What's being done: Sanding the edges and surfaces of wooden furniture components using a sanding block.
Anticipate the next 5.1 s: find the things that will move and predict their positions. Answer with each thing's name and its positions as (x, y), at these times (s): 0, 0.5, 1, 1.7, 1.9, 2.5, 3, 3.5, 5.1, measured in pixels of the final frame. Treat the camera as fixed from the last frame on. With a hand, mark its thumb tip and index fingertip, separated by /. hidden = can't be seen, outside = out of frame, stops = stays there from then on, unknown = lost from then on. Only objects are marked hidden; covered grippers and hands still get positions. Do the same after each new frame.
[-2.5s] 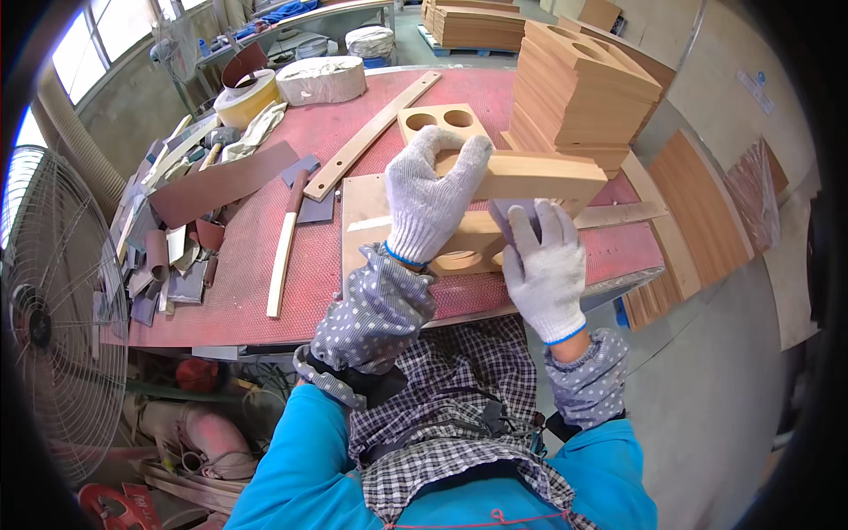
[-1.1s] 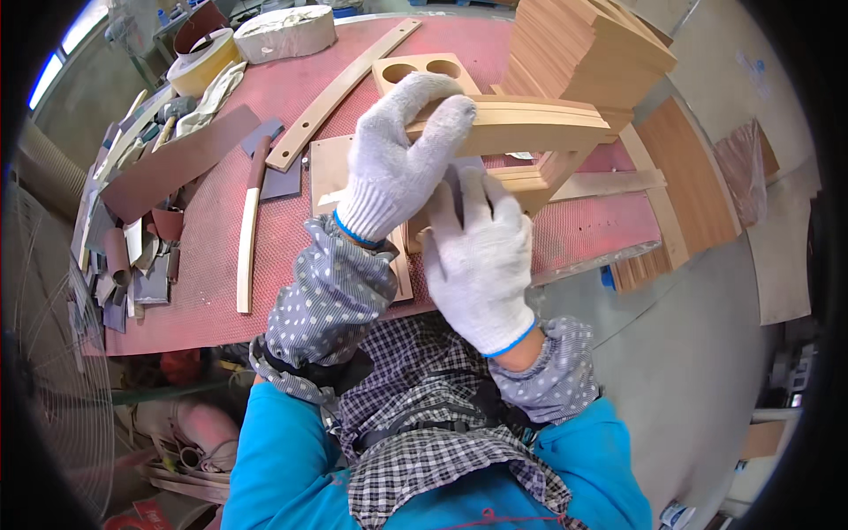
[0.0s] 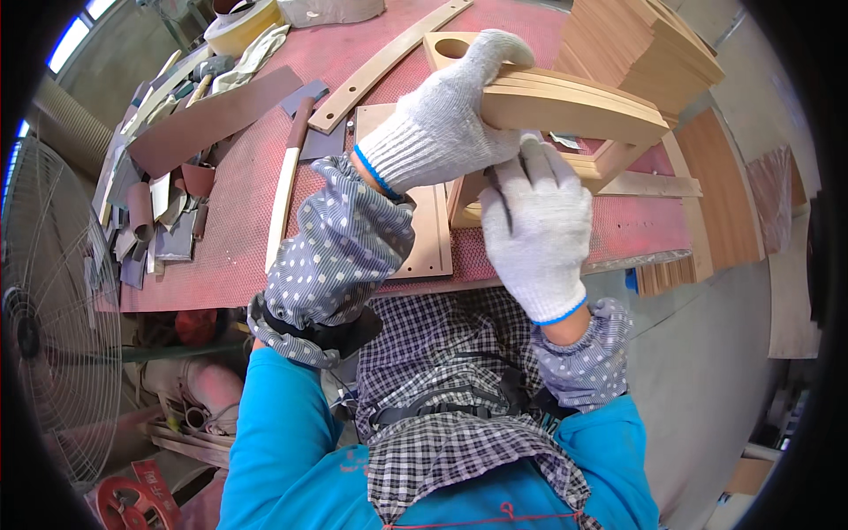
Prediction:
bunch of wooden panels with cutouts: (556, 135) (557, 144) (570, 145) (563, 174) (547, 159) (587, 147) (590, 141) (583, 137) (572, 149)
purple sanding block: (519, 156) (513, 177) (507, 197) (572, 228) (560, 226) (533, 171) (552, 174) (580, 161) hidden
left hand: (509, 127)/(521, 64) (519, 135)/(532, 48) (568, 130)/(528, 90) (580, 134)/(546, 92) (567, 126)/(524, 94) (574, 135)/(537, 103) (578, 133)/(538, 103) (580, 128)/(540, 98) (574, 121)/(546, 85)
right hand: (490, 194)/(505, 145) (489, 197)/(501, 150) (519, 230)/(530, 178) (586, 209)/(583, 189) (578, 214)/(579, 193) (515, 223)/(524, 184) (530, 214)/(540, 175) (542, 203)/(549, 171) (491, 208)/(495, 175)

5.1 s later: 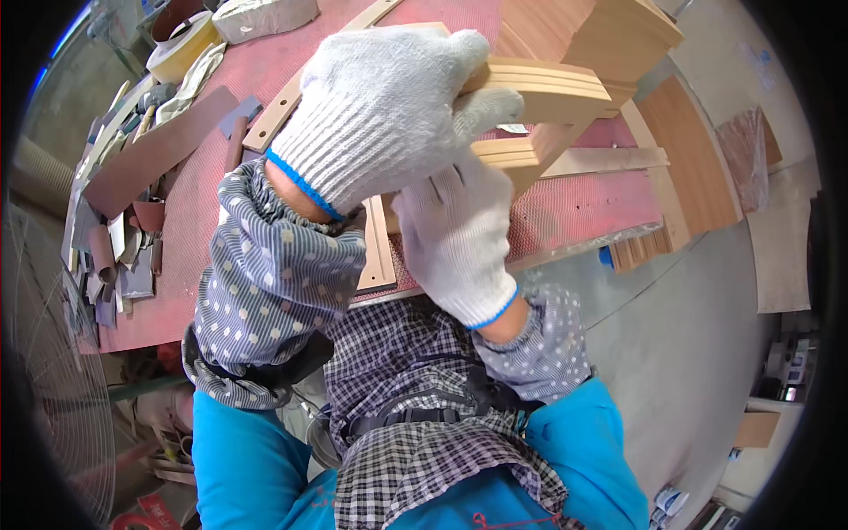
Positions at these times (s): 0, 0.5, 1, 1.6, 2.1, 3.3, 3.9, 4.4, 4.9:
bunch of wooden panels with cutouts: (504, 139) (501, 130) (500, 121) (466, 138) (472, 145) (486, 142) (488, 144) (456, 141) (265, 160)
purple sanding block: hidden (469, 167) (488, 155) (507, 142) (516, 151) (457, 172) (454, 178) (545, 215) (492, 203)
left hand: (503, 108)/(470, 73) (506, 98)/(471, 71) (488, 99)/(456, 67) (493, 103)/(456, 66) (501, 108)/(472, 63) (494, 110)/(463, 63) (501, 114)/(455, 84) (475, 99)/(429, 67) (156, 199)/(187, 209)
right hand: (423, 212)/(422, 178) (427, 230)/(432, 181) (434, 208)/(430, 156) (485, 209)/(492, 158) (488, 210)/(497, 165) (444, 229)/(443, 190) (458, 220)/(456, 189) (602, 220)/(564, 191) (507, 208)/(505, 192)

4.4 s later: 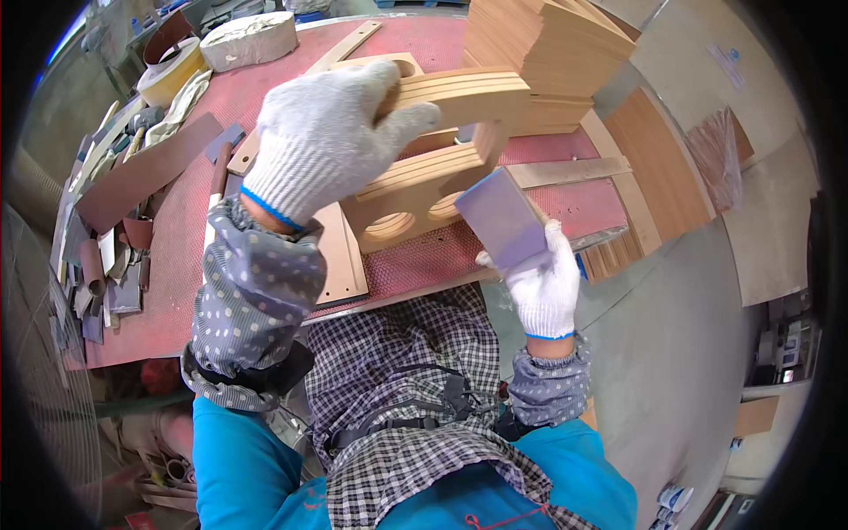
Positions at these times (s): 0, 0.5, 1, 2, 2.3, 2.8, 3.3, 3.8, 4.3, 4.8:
bunch of wooden panels with cutouts: (417, 159) (247, 184) (247, 233) (231, 225) (232, 239) stops
purple sanding block: (502, 219) (457, 216) (370, 190) (364, 196) stops
left hand: (428, 117)/(390, 93) (147, 215)/(175, 227) (166, 267)/(194, 279) (182, 272)/(180, 278) (305, 287)/(303, 292) (338, 338)/(334, 342) (313, 339)/(315, 348) (343, 277)/(350, 286) (342, 270)/(345, 284) (344, 259)/(349, 265)
right hand: (559, 220)/(521, 197) (471, 221)/(470, 207) (378, 226)/(387, 193) (390, 310)/(391, 312) (411, 273)/(400, 269) (414, 265)/(418, 264) (427, 311)/(432, 307) (342, 288)/(316, 287) (338, 284)/(317, 282) (338, 280)/(320, 278)

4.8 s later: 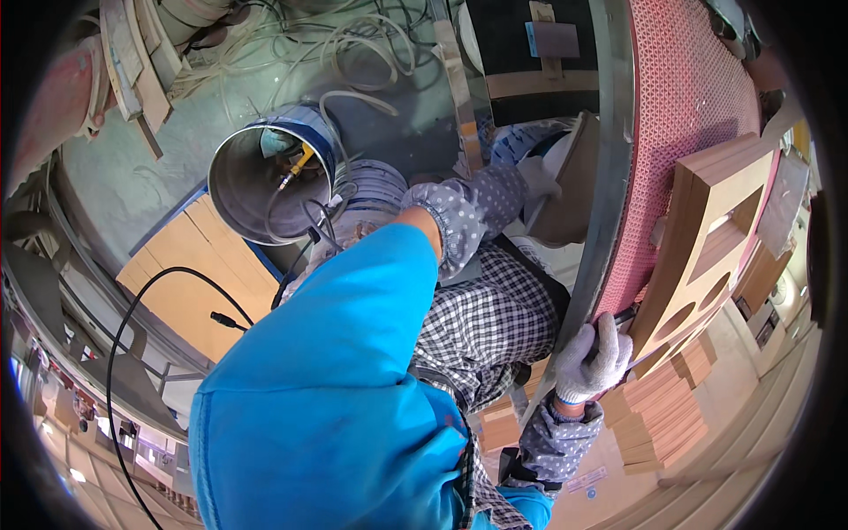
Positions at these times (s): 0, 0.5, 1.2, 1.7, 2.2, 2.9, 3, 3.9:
brown square board: (567, 185) (555, 184) (532, 80) (540, 74) (537, 77) hidden hidden hidden
left hand: (559, 198)/(540, 179) (543, 182)/(539, 163) (488, 78)/(502, 64) (502, 55)/(494, 50) (483, 89)/(471, 82) (508, 163)/(504, 152) (503, 152)/(498, 142) (505, 150)/(499, 140)
right hand: (593, 326)/(604, 314) (591, 324)/(602, 311) (591, 322)/(603, 310) (595, 325)/(606, 309) (595, 324)/(606, 309) (533, 339)/(553, 320) (526, 334)/(546, 320) (515, 341)/(522, 322)

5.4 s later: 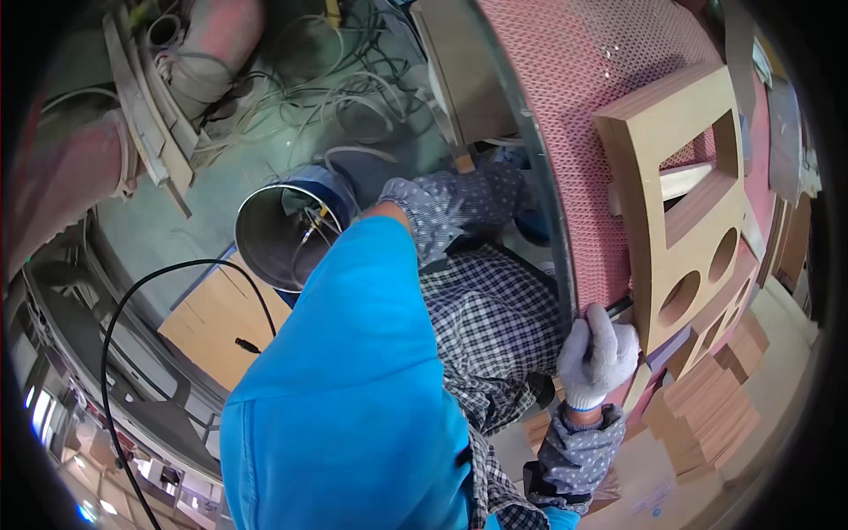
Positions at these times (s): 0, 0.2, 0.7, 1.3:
brown square board: (466, 73) (466, 73) (484, 63) (487, 67)
blue cloth: (533, 223) (523, 213) stops
left hand: (566, 216)/(566, 214) (515, 194)/(517, 193) (458, 83)/(450, 89) (453, 91)/(455, 100)
right hand: (581, 321)/(590, 306) (589, 309)/(595, 296) (600, 306)/(603, 294) (602, 310)/(606, 298)

